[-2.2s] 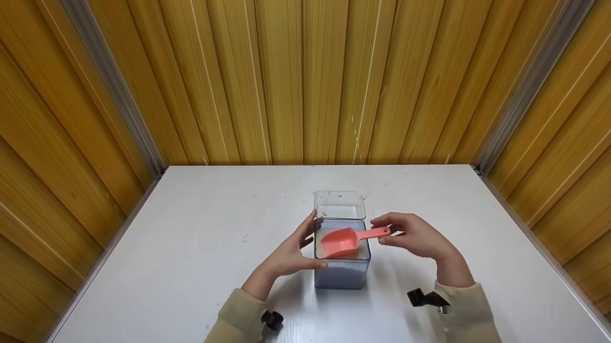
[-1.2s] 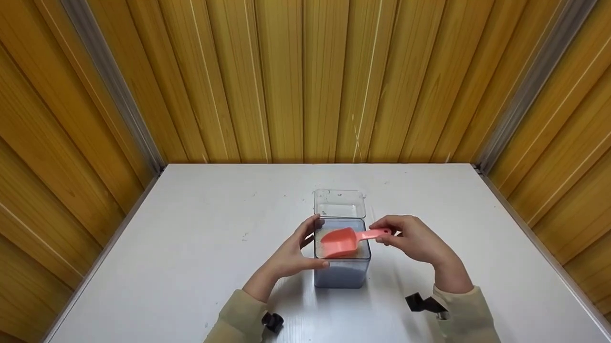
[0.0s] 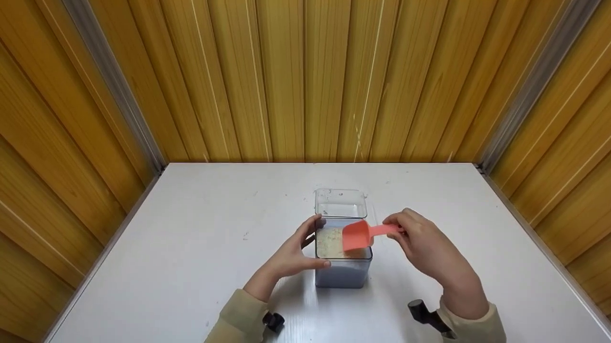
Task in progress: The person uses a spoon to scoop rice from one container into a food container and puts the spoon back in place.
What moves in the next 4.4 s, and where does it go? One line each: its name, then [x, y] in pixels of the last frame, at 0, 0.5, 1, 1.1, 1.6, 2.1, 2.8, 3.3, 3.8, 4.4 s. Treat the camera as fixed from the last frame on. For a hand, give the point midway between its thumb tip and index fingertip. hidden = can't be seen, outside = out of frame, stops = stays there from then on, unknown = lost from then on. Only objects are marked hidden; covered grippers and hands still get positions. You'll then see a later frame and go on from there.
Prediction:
pink plastic scoop: [365, 233] [363, 232] [358, 236] [357, 237] [353, 240] [353, 239] [354, 239] [353, 237] [355, 235] [355, 231]
right hand: [391, 235] [384, 233] [378, 235] [378, 237] [375, 241] [371, 242] [370, 239] [373, 236] [378, 233] [378, 231]

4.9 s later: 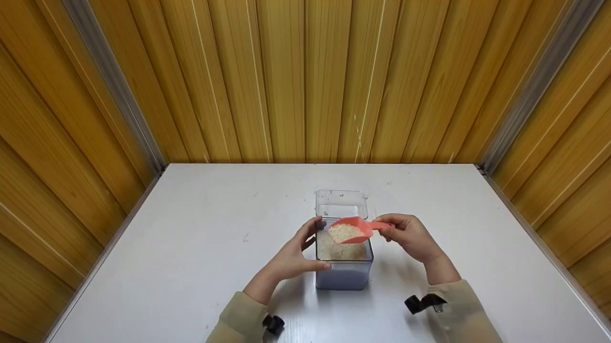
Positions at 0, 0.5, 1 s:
pink plastic scoop: [358, 229] [361, 222] [367, 202]
right hand: [380, 230] [384, 224] [393, 208]

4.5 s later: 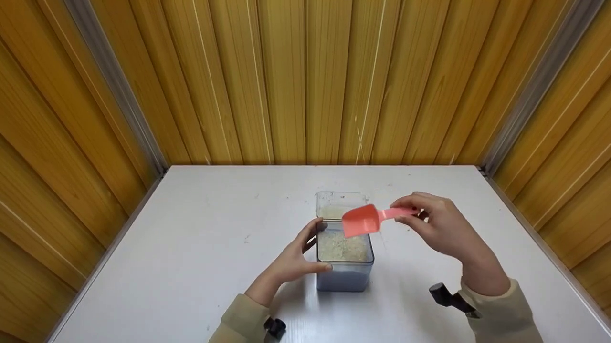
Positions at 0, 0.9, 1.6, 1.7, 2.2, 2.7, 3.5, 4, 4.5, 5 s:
pink plastic scoop: [372, 218] [367, 241] [362, 246] [363, 246] [362, 247] [359, 247] [357, 246] [357, 240] [358, 239] [360, 235]
right hand: [398, 218] [382, 240] [377, 248] [378, 248] [380, 249] [376, 250] [380, 247] [383, 244] stops

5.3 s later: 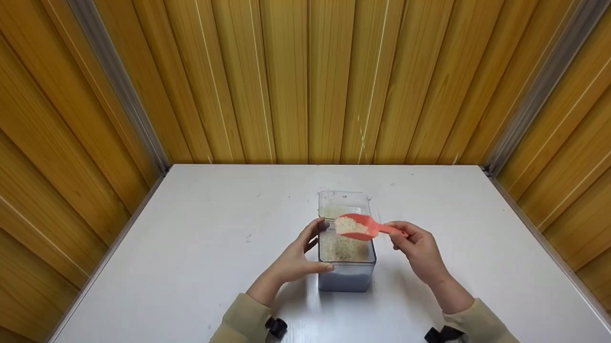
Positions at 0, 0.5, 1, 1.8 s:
pink plastic scoop: [366, 228] [372, 205] [373, 199] [375, 201]
right hand: [392, 233] [399, 212] [397, 205] [393, 204]

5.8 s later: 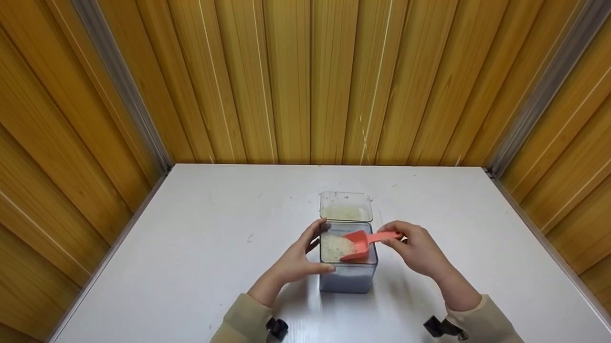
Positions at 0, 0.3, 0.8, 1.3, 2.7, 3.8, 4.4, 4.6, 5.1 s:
pink plastic scoop: [364, 242] [359, 242] [356, 243] [353, 244] [361, 238] [369, 202] [362, 202] [361, 202] [367, 201]
right hand: [385, 240] [380, 240] [374, 242] [373, 244] [386, 243] [395, 209] [384, 204] stops

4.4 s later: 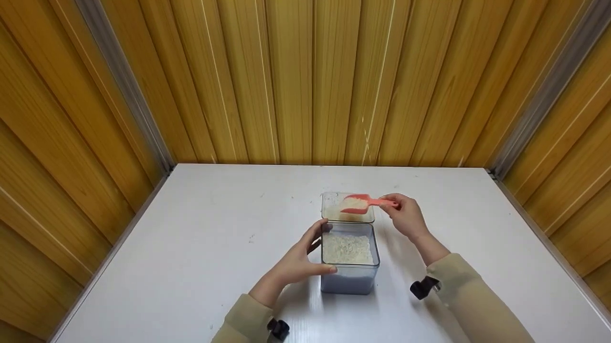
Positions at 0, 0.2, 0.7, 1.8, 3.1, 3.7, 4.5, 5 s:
pink plastic scoop: [364, 203] [363, 203] [369, 202] [376, 217] [365, 245] [366, 244] [362, 244] [356, 245]
right hand: [386, 205] [383, 204] [387, 203] [403, 219] [380, 238] [382, 242] [381, 244] [374, 245]

